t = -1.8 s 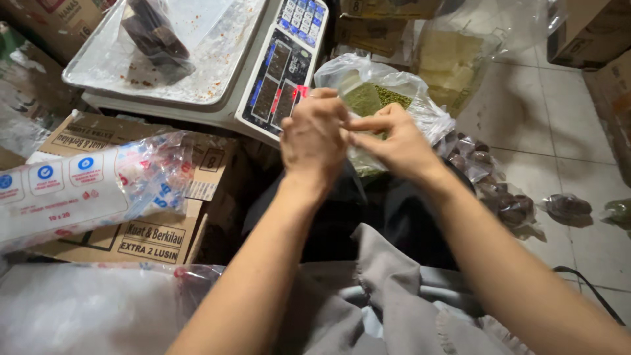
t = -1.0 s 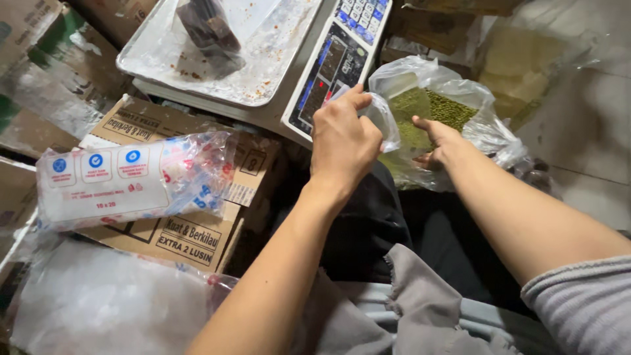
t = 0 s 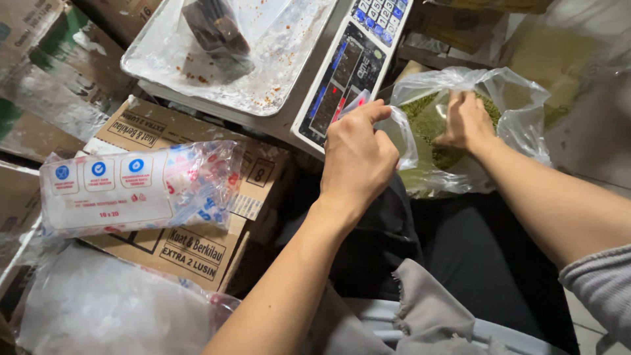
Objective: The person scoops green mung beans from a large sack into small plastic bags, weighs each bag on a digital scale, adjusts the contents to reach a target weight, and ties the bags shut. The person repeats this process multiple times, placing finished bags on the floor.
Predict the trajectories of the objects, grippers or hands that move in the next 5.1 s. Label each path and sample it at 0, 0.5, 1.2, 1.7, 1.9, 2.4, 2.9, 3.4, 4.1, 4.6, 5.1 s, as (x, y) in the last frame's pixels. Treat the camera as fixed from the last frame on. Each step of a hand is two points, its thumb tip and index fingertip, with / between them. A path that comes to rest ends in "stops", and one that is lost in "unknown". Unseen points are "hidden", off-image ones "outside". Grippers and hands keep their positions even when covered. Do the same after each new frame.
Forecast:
small clear plastic bag: (401, 138) (400, 134) (409, 142) (439, 132) (438, 134) (466, 125) (486, 132) (499, 134) (487, 143) (493, 145) (497, 142)
translucent plastic scoop: (424, 138) (430, 141) (461, 145) (622, 153) outside outside outside outside outside outside outside
left hand: (374, 132)/(384, 109) (372, 127)/(382, 105) (384, 117)/(400, 106) (451, 102)/(456, 106) (501, 116)/(482, 96) (515, 107)/(513, 55) (543, 111)/(540, 56) (560, 110)/(555, 56) (547, 121)/(544, 69) (551, 121)/(536, 62) (550, 117)/(543, 62)
right hand: (436, 142)/(459, 90) (422, 135)/(437, 139) (477, 138)/(469, 125) (589, 102)/(568, 80) (625, 80)/(613, 59) outside outside outside outside outside outside

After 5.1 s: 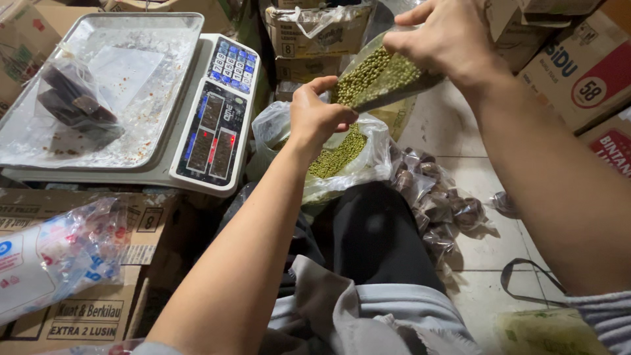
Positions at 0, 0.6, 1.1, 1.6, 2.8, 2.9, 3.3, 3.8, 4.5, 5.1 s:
small clear plastic bag: (333, 141) (333, 152) (328, 157) (331, 157) (334, 145) (333, 145) (330, 148) (297, 157) (295, 158) (318, 136)
translucent plastic scoop: (386, 74) (384, 97) (386, 115) (376, 107) (374, 82) (374, 83) (370, 88) (345, 106) (308, 159) (308, 159)
left hand: (352, 114)/(338, 81) (350, 128)/(334, 94) (330, 137)/(320, 111) (338, 134)/(323, 100) (341, 120)/(331, 89) (341, 120)/(331, 89) (337, 124)/(325, 91) (294, 133)/(280, 104) (285, 124)/(284, 106) (284, 111)/(278, 123)
right hand: (388, 44)/(401, 22) (405, 69)/(403, 68) (422, 105)/(414, 101) (398, 82)/(396, 79) (370, 59)/(384, 33) (370, 59)/(384, 33) (371, 61)/(383, 42) (373, 99)/(367, 102) (302, 127)/(303, 127) (320, 93)/(321, 76)

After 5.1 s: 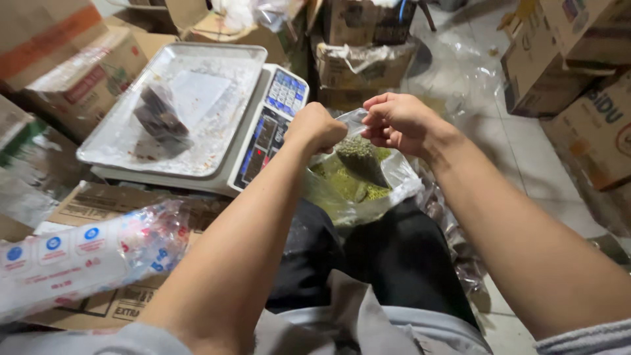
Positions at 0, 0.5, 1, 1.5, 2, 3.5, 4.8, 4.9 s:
small clear plastic bag: (359, 158) (254, 78) (148, 124) (154, 121) (157, 121) stops
translucent plastic scoop: (340, 177) (340, 177) (340, 177) (340, 177) (340, 177) (354, 191) outside outside
left hand: (335, 133)/(328, 143) (189, 7)/(203, 32) (63, 61)/(86, 78) (55, 31)/(45, 64) (52, 80)/(114, 107) (292, 146)/(297, 154) (67, 34)/(68, 35) (84, 33)/(88, 36)
right hand: (368, 120)/(369, 106) outside (140, 38)/(136, 22) (151, 32)/(158, 27) (215, 75)/(214, 78) (349, 181)/(360, 184) outside outside

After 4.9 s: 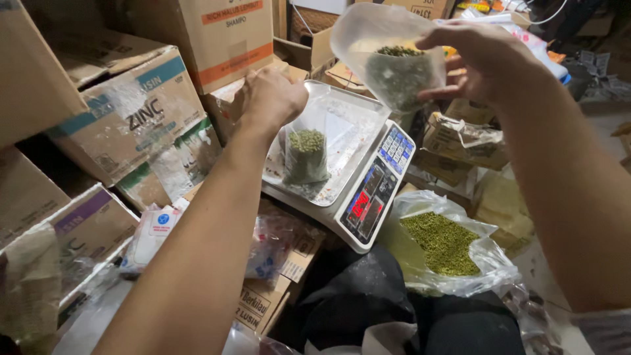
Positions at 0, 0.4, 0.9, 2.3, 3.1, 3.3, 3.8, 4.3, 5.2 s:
small clear plastic bag: (306, 150) (308, 149) (307, 150) (305, 151) (311, 158) (311, 158) (312, 155) (320, 160) (405, 289)
translucent plastic scoop: (389, 59) (360, 56) (350, 52) (369, 73) (377, 96) (392, 115) (443, 184) (422, 234) (422, 234)
left hand: (298, 80)/(295, 81) (294, 96)/(301, 101) (294, 97)/(302, 91) (303, 88)/(301, 86) (337, 114)/(284, 68) (341, 119)/(280, 76) (321, 123)/(294, 118) (316, 122)/(314, 131) (409, 257)/(409, 246)
right hand: (423, 48)/(425, 41) (380, 35)/(385, 14) (368, 33)/(377, 4) (402, 50)/(421, 33) (410, 84)/(419, 80) (421, 108)/(422, 106) (474, 182)/(461, 181) (461, 231)/(460, 228) (438, 276)/(431, 260)

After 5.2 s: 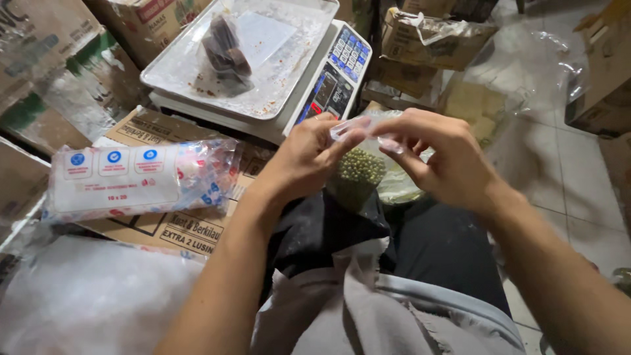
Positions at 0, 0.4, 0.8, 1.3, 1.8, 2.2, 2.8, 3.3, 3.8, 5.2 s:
small clear plastic bag: (357, 173) (366, 185) (367, 197) (370, 198) (374, 168) (370, 186) (388, 192) (374, 179) (375, 179) (380, 198)
left hand: (359, 138)/(361, 132) (356, 149)/(352, 140) (357, 155)/(359, 144) (378, 159)/(369, 106) (369, 168)/(378, 154) (378, 164)/(377, 163) (390, 181)/(392, 174) (383, 153)/(386, 153) (386, 194)/(388, 127) (387, 179)/(394, 160)
right hand: (390, 152)/(382, 135) (409, 168)/(425, 153) (397, 202)/(387, 135) (380, 158)/(365, 139) (375, 156)/(362, 135) (389, 142)/(378, 168) (408, 147)/(401, 166) (389, 178)/(394, 118) (379, 150)/(365, 138) (395, 165)/(386, 201)

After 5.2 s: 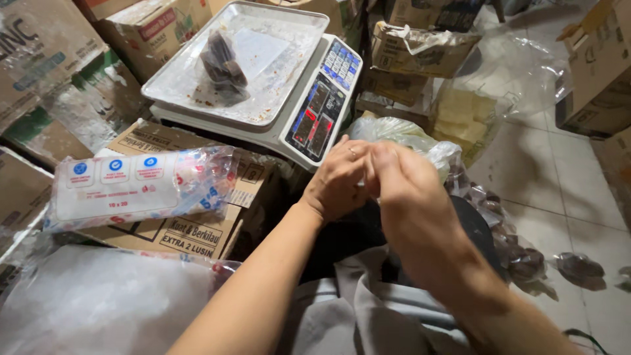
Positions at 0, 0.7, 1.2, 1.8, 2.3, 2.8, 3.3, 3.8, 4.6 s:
small clear plastic bag: (367, 187) (357, 171) (375, 170) (397, 122) (361, 162) (356, 182) (369, 197) (357, 196) (347, 188)
left hand: (376, 174)/(382, 155) (364, 129)/(375, 145) (371, 163)/(382, 153) (375, 105)/(364, 117) (367, 126)/(367, 128) (370, 144)/(365, 135) (364, 164)/(363, 151) (344, 144)/(325, 130) (345, 140)/(315, 115)
right hand: (377, 151)/(370, 186) (381, 127)/(380, 117) (418, 154)/(413, 170) (358, 129)/(351, 128) (372, 143)/(371, 141) (380, 135)/(375, 143) (359, 151)/(363, 145) (351, 146)/(350, 145) (355, 158)/(359, 151)

